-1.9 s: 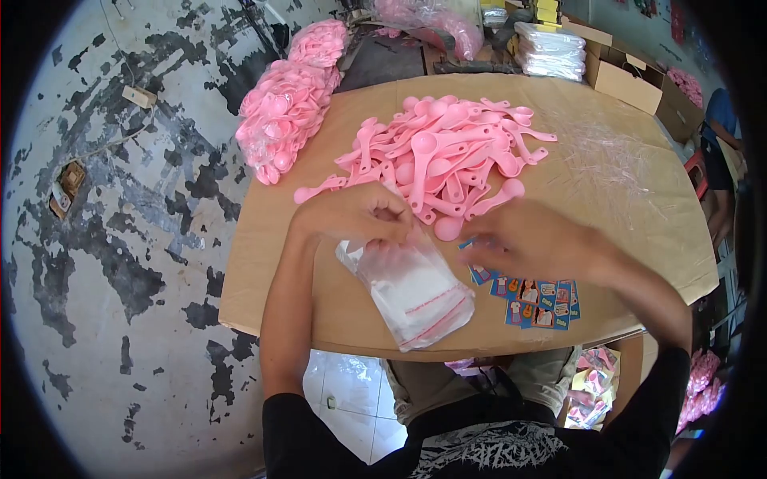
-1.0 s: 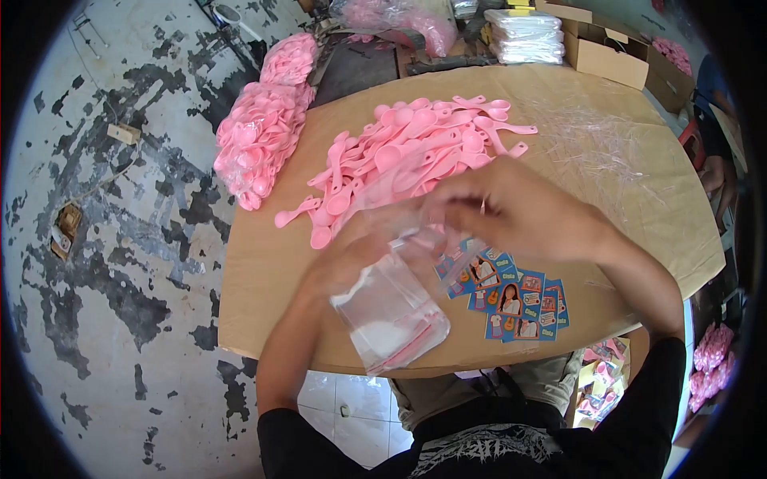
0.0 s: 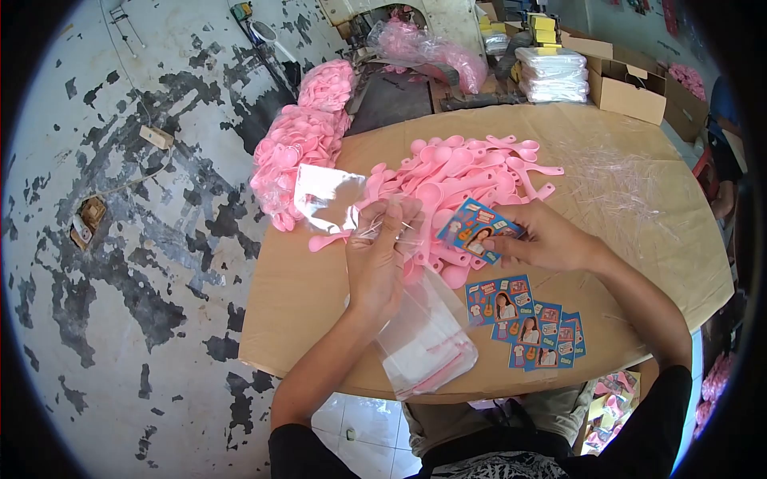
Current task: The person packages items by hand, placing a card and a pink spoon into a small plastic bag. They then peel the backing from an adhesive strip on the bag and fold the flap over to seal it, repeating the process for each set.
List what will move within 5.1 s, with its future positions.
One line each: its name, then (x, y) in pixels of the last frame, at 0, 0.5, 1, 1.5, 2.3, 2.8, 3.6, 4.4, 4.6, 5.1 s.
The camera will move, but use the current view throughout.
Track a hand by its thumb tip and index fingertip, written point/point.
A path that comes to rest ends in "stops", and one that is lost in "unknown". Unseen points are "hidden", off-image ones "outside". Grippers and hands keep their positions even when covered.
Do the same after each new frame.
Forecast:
small clear plastic bag: (357, 212) (359, 221) (380, 213) (457, 251) (473, 265) (438, 232) (448, 238) (514, 267) (517, 296) (505, 295)
blue picture card with yellow back: (479, 231) (478, 219) (469, 245) (457, 248) (430, 264) (398, 237) (408, 238) (491, 304) (501, 331) (498, 324)
pink plastic spoon: hidden hidden hidden (540, 169) (540, 169) (531, 154) (486, 237) (533, 279) (540, 291) (533, 280)
left hand: (392, 207)/(398, 203) (405, 212)/(400, 200) (439, 220)/(445, 209) (485, 257)/(466, 205) (486, 291)/(468, 227) (448, 239)/(428, 203) (443, 239)/(434, 199) (521, 308)/(522, 265) (519, 321)/(532, 290) (483, 256)/(495, 226)
right hand: (489, 246)/(478, 235) (488, 237)/(476, 225) (479, 258)/(471, 253) (479, 262)/(465, 250) (490, 256)/(491, 260) (542, 174)/(544, 173) (505, 235)/(491, 221) (526, 216)/(523, 193) (524, 224)/(514, 208) (515, 236)/(509, 212)

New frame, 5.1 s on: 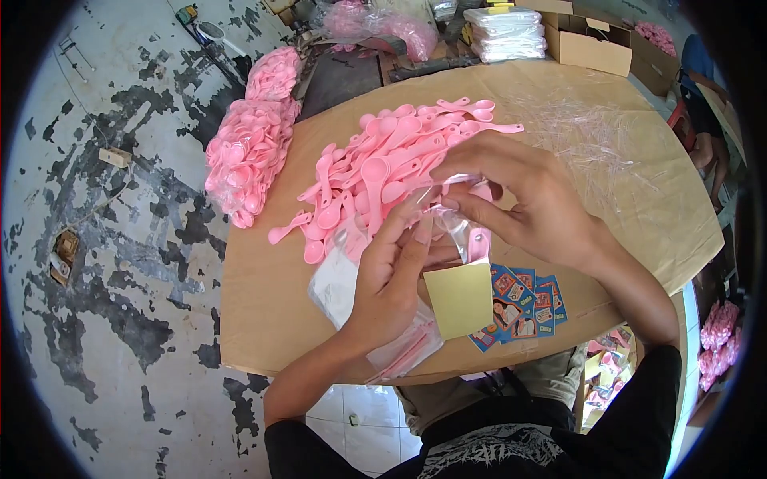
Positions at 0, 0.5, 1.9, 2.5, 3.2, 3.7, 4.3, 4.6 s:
small clear plastic bag: (455, 269) (475, 276) (436, 239) (461, 249) (458, 250) (472, 254) (490, 241) hidden
blue picture card with yellow back: (460, 299) (467, 308) (441, 257) (465, 255) (459, 257) (474, 261) (497, 252) hidden
pink plastic spoon: (478, 251) (504, 257) (442, 213) (454, 205) (462, 213) (467, 215) (481, 202) hidden
left hand: (425, 229)/(439, 193) (463, 226)/(464, 182) (418, 188)/(438, 178) (431, 208)/(443, 177) (417, 224)/(436, 219) (450, 235)/(449, 234) (415, 210)/(402, 179) (375, 205)/(375, 195)
right hand: (460, 202)/(448, 176) (477, 194)/(477, 179) (457, 217)/(444, 200) (468, 198)/(449, 190) (495, 203)/(482, 208) (493, 200)/(487, 208) (494, 234)/(475, 197) (597, 282)/(587, 261)

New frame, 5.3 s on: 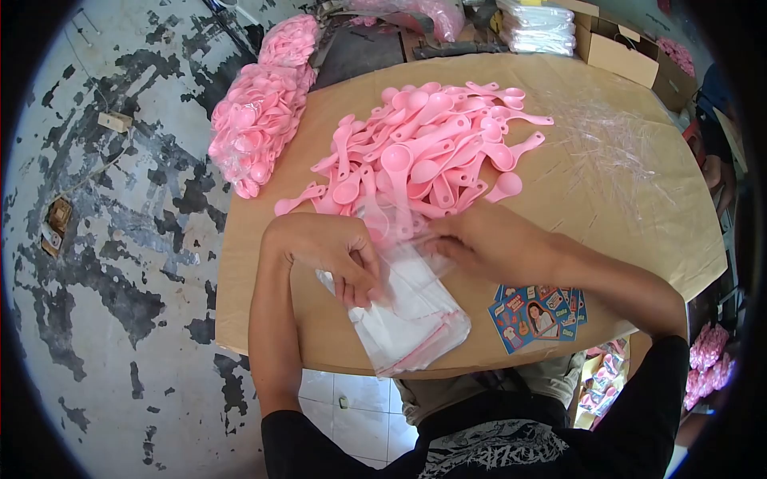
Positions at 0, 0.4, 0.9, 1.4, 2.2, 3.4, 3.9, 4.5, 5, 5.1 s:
small clear plastic bag: (398, 269) (426, 220) (381, 169) (372, 176) (491, 225) (422, 171) (431, 174) (499, 180) (640, 138) (582, 170)
blue picture card with yellow back: (529, 316) (529, 316) (517, 254) (508, 203) (487, 221) (381, 175) (384, 173) (456, 177) (475, 209) (478, 215)
pink plastic spoon: (515, 151) (515, 151) (515, 151) (515, 151) (515, 151) (550, 157) (538, 185) (543, 190) (650, 192) (589, 217)
left hand: (372, 293)/(377, 297) (450, 210)/(459, 208) (437, 176)/(451, 170) (428, 174)/(439, 176) (512, 234)/(502, 191) (422, 187)/(396, 129) (410, 176)/(396, 126) (469, 203)/(444, 148) (496, 230)/(475, 157) (523, 278)/(511, 188)
right hand: (437, 254)/(441, 247) (488, 235)/(483, 220) (536, 270)/(528, 254) (519, 220)/(513, 210) (513, 230)/(498, 221) (559, 167)/(551, 165) (548, 187)/(538, 185) (576, 193)/(572, 171) (634, 141)/(639, 140) (578, 170)/(578, 167)

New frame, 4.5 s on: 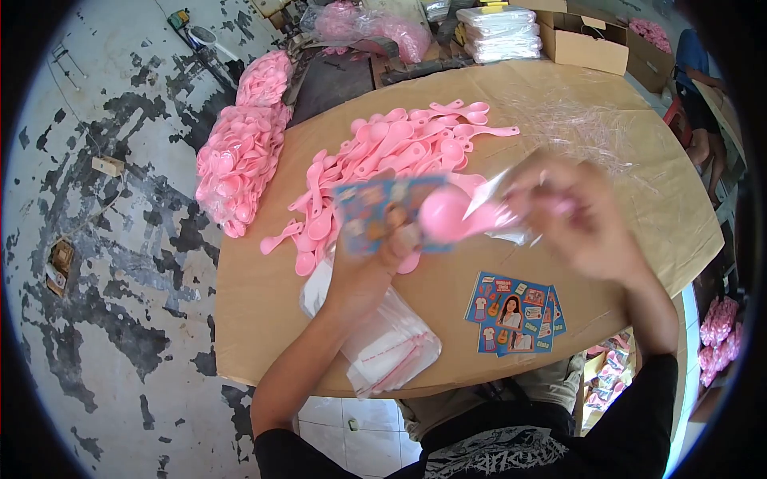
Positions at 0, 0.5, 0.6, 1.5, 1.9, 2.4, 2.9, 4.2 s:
small clear plastic bag: (431, 213) (570, 145) (501, 194) (443, 262) (455, 288) (452, 270) (436, 258) (446, 278)
blue picture card with yellow back: (391, 216) (413, 242) (418, 247) (453, 290) (460, 310) (459, 302) (444, 282) (448, 286)
pink plastic spoon: (485, 213) (600, 200) (532, 236) (440, 250) (449, 266) (448, 259) (431, 238) (442, 241)
left hand: (409, 237)/(391, 183) (441, 259)/(419, 188) (473, 301)/(456, 215) (397, 224)/(416, 206) (418, 243)/(428, 237) (420, 229)/(431, 205) (406, 217)/(428, 207) (413, 241)/(435, 232)
right hand: (517, 213)/(510, 191) (573, 148)/(580, 146) (506, 193)/(509, 189) (457, 202)/(436, 170) (442, 228)/(430, 205) (476, 137)/(484, 131) (533, 123)/(518, 106) (487, 231)/(466, 241)

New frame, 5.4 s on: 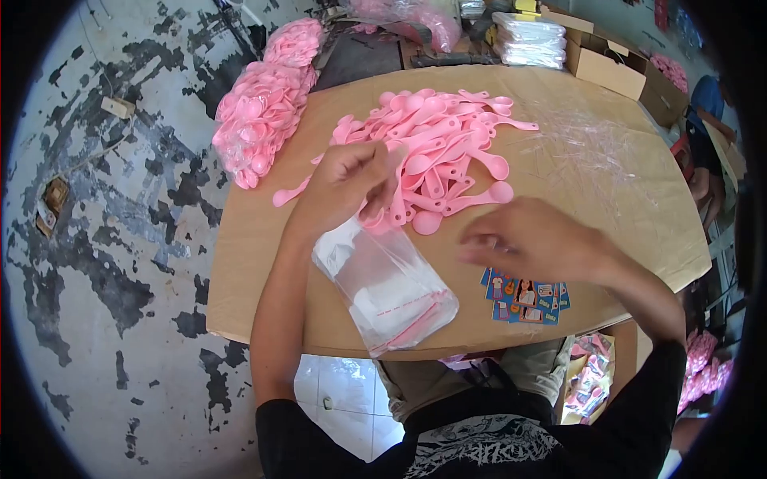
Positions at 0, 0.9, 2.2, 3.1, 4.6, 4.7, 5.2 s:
small clear plastic bag: (386, 283) (407, 167) (420, 186) (386, 167) (465, 199) (434, 171) (408, 155)
blue picture card with yellow back: (524, 291) (524, 291) (492, 185) (515, 168) (418, 204) (387, 181) (363, 164)
left hand: (393, 162)/(394, 183) (418, 149)/(442, 148) (459, 180)/(464, 171) (430, 171)/(443, 173) (456, 212)/(440, 162) (428, 175)/(407, 133) (396, 152)/(379, 114)
right hand: (473, 260)/(475, 246) (536, 280)/(531, 245) (512, 188)/(495, 168) (532, 173)/(523, 170) (489, 200)/(478, 204) (489, 128)/(486, 131) (526, 118)/(524, 118)

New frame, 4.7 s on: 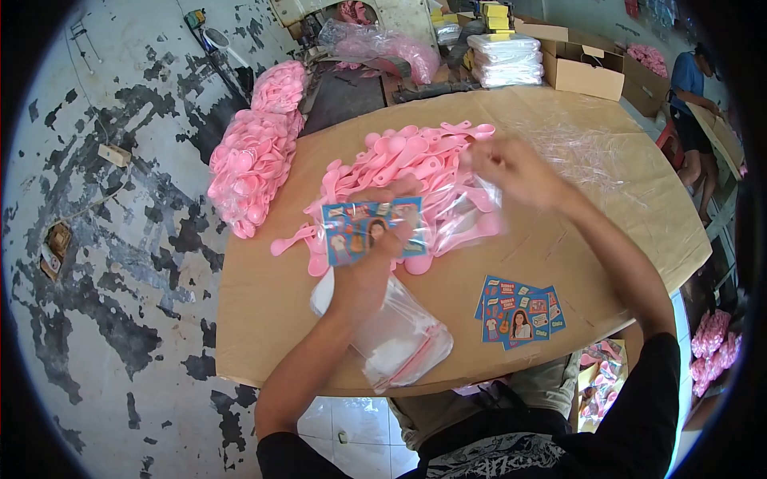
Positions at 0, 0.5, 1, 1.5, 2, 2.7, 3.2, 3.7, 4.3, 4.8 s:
small clear plastic bag: (413, 223) (388, 210) (403, 212) (507, 173) (487, 259) (480, 300) (475, 315) (476, 291) (455, 256) (453, 260)
blue picture card with yellow back: (374, 231) (352, 212) (369, 213) (478, 196) (491, 298) (481, 325) (473, 336) (476, 323) (459, 277) (461, 290)
pink plastic spoon: (494, 149) (496, 142) (479, 204) (533, 177) (490, 256) (486, 282) (486, 294) (486, 279) (461, 235) (463, 240)
left hand: (408, 228)/(386, 188) (376, 207)/(359, 170) (379, 207)/(371, 171) (407, 209)/(394, 173) (492, 297)/(497, 257) (468, 269)/(472, 237) (468, 285)/(480, 256) (465, 266)/(472, 237) (422, 215)/(437, 202) (418, 216)/(435, 200)
right hand: (468, 167)/(467, 168) (505, 148)/(505, 146) (493, 209)/(487, 208) (536, 165)/(549, 168) (494, 199)/(486, 180) (481, 243)/(473, 225) (494, 252)/(497, 235) (523, 193)/(524, 185) (519, 186)/(500, 173) (466, 260)/(457, 242)

